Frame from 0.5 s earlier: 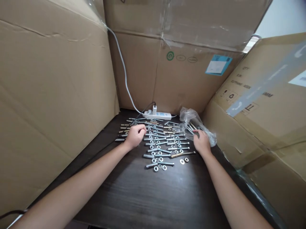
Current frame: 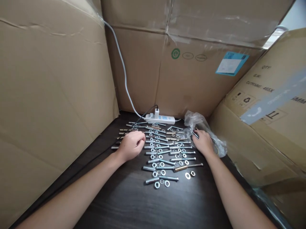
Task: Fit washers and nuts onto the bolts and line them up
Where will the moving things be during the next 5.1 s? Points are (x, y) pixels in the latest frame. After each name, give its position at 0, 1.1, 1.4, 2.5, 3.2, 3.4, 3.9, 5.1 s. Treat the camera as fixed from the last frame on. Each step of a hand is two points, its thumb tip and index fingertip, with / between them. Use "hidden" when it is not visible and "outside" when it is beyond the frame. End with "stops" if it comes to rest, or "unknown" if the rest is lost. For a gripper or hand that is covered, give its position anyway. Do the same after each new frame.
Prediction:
silver bolt: hidden hidden (198, 134) (175, 169) (175, 165) (176, 168) stops
left hand: (142, 140)/(143, 145) (147, 148)/(147, 153) (151, 152)/(150, 157) (166, 170)/(169, 169) (167, 169)/(169, 167) (167, 169)/(168, 168) (167, 169)/(167, 168) (165, 174)/(170, 172)
right hand: (194, 136)/(194, 132) (196, 135)/(196, 136) (202, 133)/(199, 134) (174, 168)/(177, 174) (174, 167)/(177, 173) (174, 167)/(178, 173) (172, 172)/(177, 175) (172, 172)/(178, 176)

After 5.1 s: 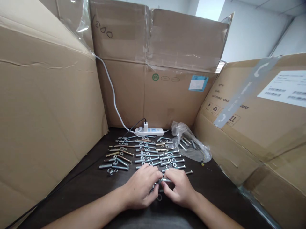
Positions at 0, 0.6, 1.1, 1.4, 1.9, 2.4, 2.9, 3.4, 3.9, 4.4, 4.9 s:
left hand: (156, 187)/(161, 183) (157, 184)/(159, 182) (155, 185)/(159, 182) (155, 183)/(159, 181) (155, 182)/(159, 177) (157, 180)/(158, 177) (159, 180)/(161, 176) (158, 181)/(161, 177) (160, 181)/(158, 179) (158, 182)/(162, 178) (159, 181)/(159, 175)

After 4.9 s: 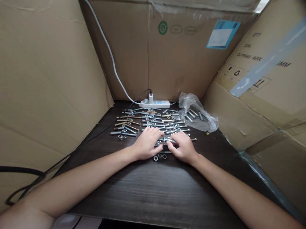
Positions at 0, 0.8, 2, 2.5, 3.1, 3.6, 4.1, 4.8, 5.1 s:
silver hex nut: (164, 140) (162, 141) (161, 141) (162, 141) (163, 142) (156, 145) (156, 146) (146, 137) hidden
silver flat washer: hidden hidden hidden hidden hidden hidden (159, 146) (153, 144) (150, 144)
left hand: (163, 144)/(163, 140) (162, 141)/(161, 142) (163, 143)/(157, 147) (163, 143)/(161, 144) (166, 137)/(163, 144) (159, 137)/(158, 145) (160, 145)/(160, 145) (150, 132)/(148, 137) (154, 136)/(152, 143)
right hand: (168, 142)/(173, 147) (166, 144)/(171, 147) (167, 145)/(171, 148) (166, 145)/(171, 148) (172, 138)/(175, 144) (161, 144)/(170, 150) (165, 145)/(172, 150) stops

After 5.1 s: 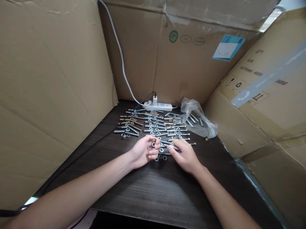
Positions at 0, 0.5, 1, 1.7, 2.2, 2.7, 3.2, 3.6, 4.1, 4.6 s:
silver bolt: (170, 146) (168, 148) (169, 146) (195, 141) (192, 152) (190, 149) (189, 148) (189, 149) (190, 150) (190, 151)
silver flat washer: (153, 144) hidden hidden hidden hidden hidden hidden hidden hidden (184, 154)
silver bolt sleeve: hidden hidden hidden (168, 150) (182, 154) (178, 151) stops
left hand: (157, 138)/(156, 144) (164, 144)/(160, 149) (167, 145)/(161, 151) (167, 152)/(166, 153) (184, 155)/(181, 155) (182, 154)/(180, 153) (179, 150)/(178, 150) (188, 169)/(190, 167) (189, 162)/(192, 159) (173, 152)/(177, 155)
right hand: (168, 147)/(173, 153) (170, 150)/(170, 155) (167, 151)/(164, 152) (198, 144)/(192, 144) (197, 152)/(189, 151) (196, 149)/(191, 148) (196, 147)/(192, 147) (196, 149)/(194, 151) (197, 145)/(193, 144) (198, 151)/(195, 157)

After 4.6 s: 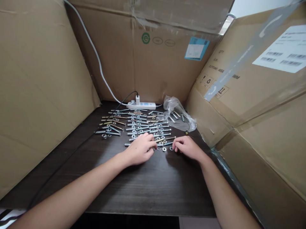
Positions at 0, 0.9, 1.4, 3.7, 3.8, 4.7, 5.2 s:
left hand: (151, 148)/(155, 151) (143, 138)/(145, 142) (138, 137)/(135, 145) (135, 133)/(132, 140) (135, 133)/(132, 140) (139, 129)/(137, 134) (141, 129)/(140, 134)
right hand: (176, 145)/(173, 151) (185, 133)/(182, 135) (174, 114)/(175, 113) unknown

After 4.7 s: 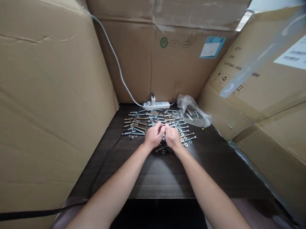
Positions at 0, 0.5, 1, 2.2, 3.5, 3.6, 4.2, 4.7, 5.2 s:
right hand: (165, 124)/(164, 136) (167, 124)/(165, 134) (164, 125)/(163, 130) (168, 123)/(166, 126) (167, 124)/(165, 128) (167, 124)/(164, 128) (170, 123)/(166, 130) stops

